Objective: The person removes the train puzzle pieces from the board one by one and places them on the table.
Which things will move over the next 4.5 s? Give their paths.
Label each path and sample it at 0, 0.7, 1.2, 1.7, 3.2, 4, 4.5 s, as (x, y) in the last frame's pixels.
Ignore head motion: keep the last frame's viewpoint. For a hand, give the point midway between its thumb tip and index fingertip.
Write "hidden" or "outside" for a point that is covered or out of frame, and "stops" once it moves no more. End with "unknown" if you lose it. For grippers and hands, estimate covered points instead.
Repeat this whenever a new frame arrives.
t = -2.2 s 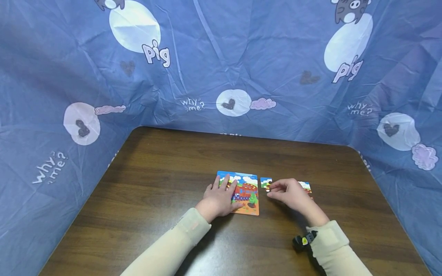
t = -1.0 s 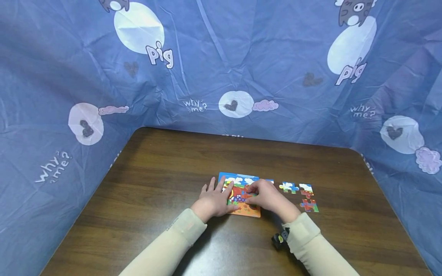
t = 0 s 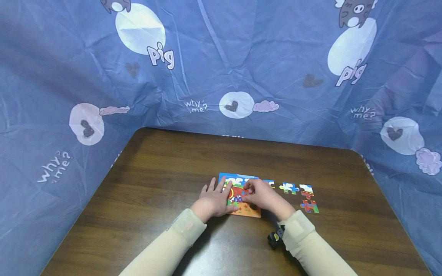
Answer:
red puzzle piece with blue wheel: (240, 195) (240, 194) (239, 194) (239, 193) (262, 192) (285, 204) (289, 205)
right hand: (239, 192) (240, 189) (240, 188) (240, 185) (261, 184) (283, 195) (288, 196)

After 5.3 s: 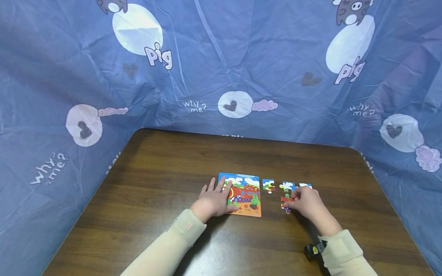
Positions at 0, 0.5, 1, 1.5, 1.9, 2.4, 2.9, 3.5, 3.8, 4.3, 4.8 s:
right hand: (283, 200) (281, 197) (285, 199) (284, 195) (272, 189) (246, 189) (228, 191) (226, 190) (226, 188) (228, 186) (230, 183)

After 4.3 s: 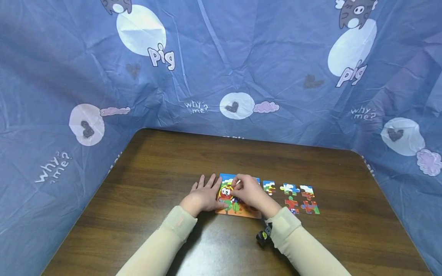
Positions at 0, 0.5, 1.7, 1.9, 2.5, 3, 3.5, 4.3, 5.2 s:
puzzle piece with train face: (227, 193) (229, 191) (253, 190) (256, 191) (267, 197) (269, 201) (269, 202) hidden hidden
right hand: (229, 187) (230, 184) (253, 185) (257, 186) (267, 192) (269, 197) (268, 199) (255, 199) (245, 205)

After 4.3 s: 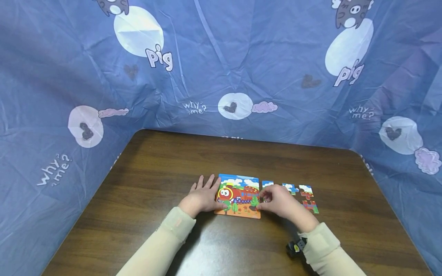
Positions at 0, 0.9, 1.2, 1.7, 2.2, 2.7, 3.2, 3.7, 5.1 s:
orange corner puzzle piece with cactus and rock: (253, 207) (253, 207) (252, 207) (252, 206) (251, 206) (252, 205) (261, 206) (283, 212) (314, 224)
right hand: (254, 199) (244, 205) (245, 205) (244, 205) (245, 204) (247, 196) (258, 196) (278, 201) (308, 214)

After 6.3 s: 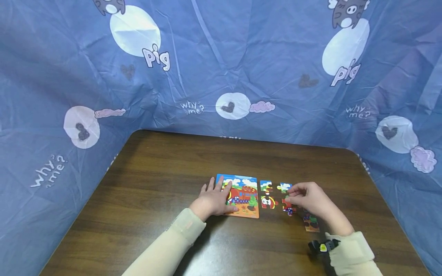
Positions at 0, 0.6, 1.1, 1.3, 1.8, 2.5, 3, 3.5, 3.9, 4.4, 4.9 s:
orange edge puzzle piece with cactus and wheel: (240, 209) (240, 209) (240, 209) (240, 209) (237, 207) (237, 206) (239, 205) (259, 205) (277, 214) (289, 222) (289, 224)
right hand: (281, 193) (261, 195) (245, 200) (242, 202) (237, 206) (237, 199) (241, 197) (260, 198) (275, 205) (286, 213) (286, 216)

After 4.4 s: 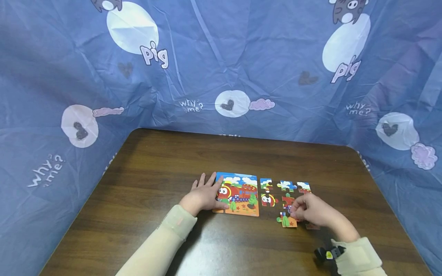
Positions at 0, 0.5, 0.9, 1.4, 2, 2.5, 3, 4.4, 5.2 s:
corner puzzle piece with green cactus: (224, 205) (224, 205) (224, 205) (224, 205) (224, 205) (224, 205) (222, 204) (222, 203) (268, 217)
right hand: (286, 211) (286, 214) (286, 214) (286, 212) (263, 200) (240, 198) (225, 197) (224, 192) (263, 204)

